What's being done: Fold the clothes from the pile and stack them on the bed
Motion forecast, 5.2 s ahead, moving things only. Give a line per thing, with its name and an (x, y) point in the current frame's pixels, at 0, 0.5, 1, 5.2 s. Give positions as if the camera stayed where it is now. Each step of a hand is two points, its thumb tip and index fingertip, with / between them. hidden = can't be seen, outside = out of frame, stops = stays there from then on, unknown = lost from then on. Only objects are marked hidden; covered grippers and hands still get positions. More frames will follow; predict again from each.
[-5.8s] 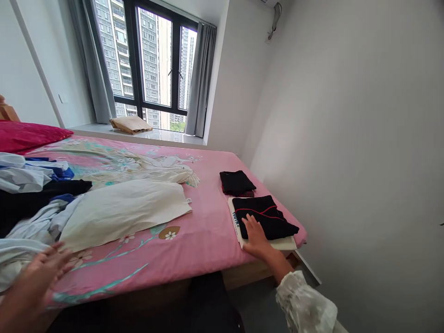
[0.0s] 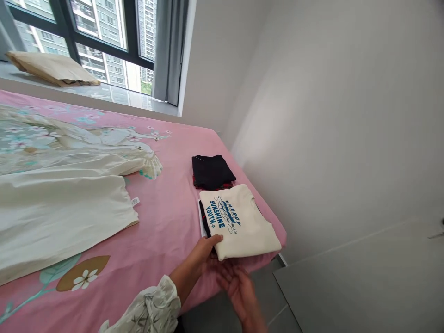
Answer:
cream sweater with blue lettering: (238, 222) (243, 230) (229, 230) (236, 281)
black garment with red trim: (205, 220) (206, 229) (198, 235) (191, 269)
left hand: (222, 237)/(221, 236) (218, 248)/(212, 243) (213, 263)/(204, 243) unknown
right hand: (236, 263)/(227, 261) (280, 250)/(265, 230) (221, 229)/(226, 215) unknown

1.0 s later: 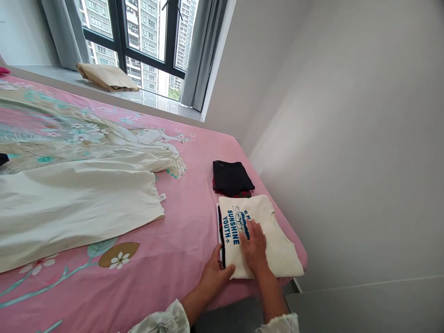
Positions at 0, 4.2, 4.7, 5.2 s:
cream sweater with blue lettering: (257, 237) (265, 289) stops
black garment with red trim: (221, 237) (217, 269) stops

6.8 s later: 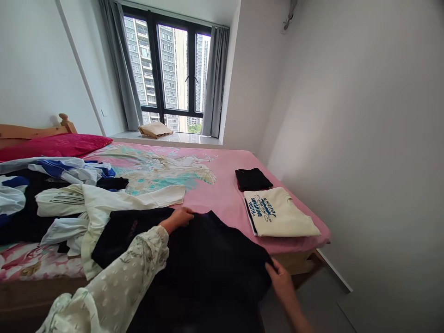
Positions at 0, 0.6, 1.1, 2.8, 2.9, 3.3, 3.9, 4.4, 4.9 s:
dark navy vest with round badge: (198, 264) (187, 251) (188, 244) hidden (185, 296) (186, 279) (184, 278) (178, 306) (188, 291)
right hand: (265, 259)/(263, 256) (248, 278)/(239, 272) (203, 263)/(208, 251) unknown

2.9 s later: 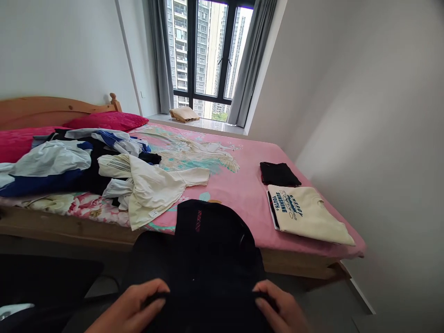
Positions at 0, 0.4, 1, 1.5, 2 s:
dark navy vest with round badge: (212, 259) (208, 247) (208, 246) (208, 264) (218, 254)
left hand: (167, 289)/(167, 295) (179, 252)/(177, 254) (172, 250)/(173, 248) (168, 256)/(169, 247) (191, 214)/(187, 210)
right hand: (251, 291)/(248, 293) (231, 264)/(229, 263) (233, 256)/(231, 254) (254, 266)/(248, 255) (262, 230)/(260, 230)

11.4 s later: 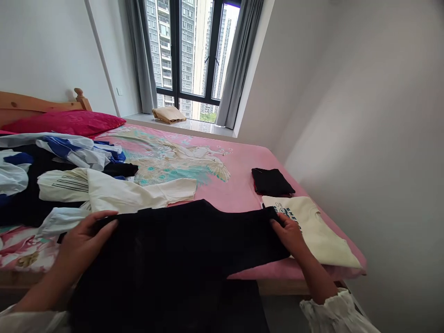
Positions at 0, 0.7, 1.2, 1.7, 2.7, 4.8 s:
dark navy vest with round badge: (180, 254) (197, 255) (201, 254) (214, 235) (187, 235) (194, 248)
left hand: (120, 223)/(118, 215) (149, 238)/(152, 228) (156, 229)/(156, 232) (184, 194)/(184, 191) (187, 311)/(193, 302) (195, 295)/(192, 311)
right hand: (270, 220)/(268, 220) (257, 240)/(259, 242) (261, 239)/(260, 241) (276, 235)/(272, 236) (190, 209)/(193, 210) (215, 232)/(212, 223)

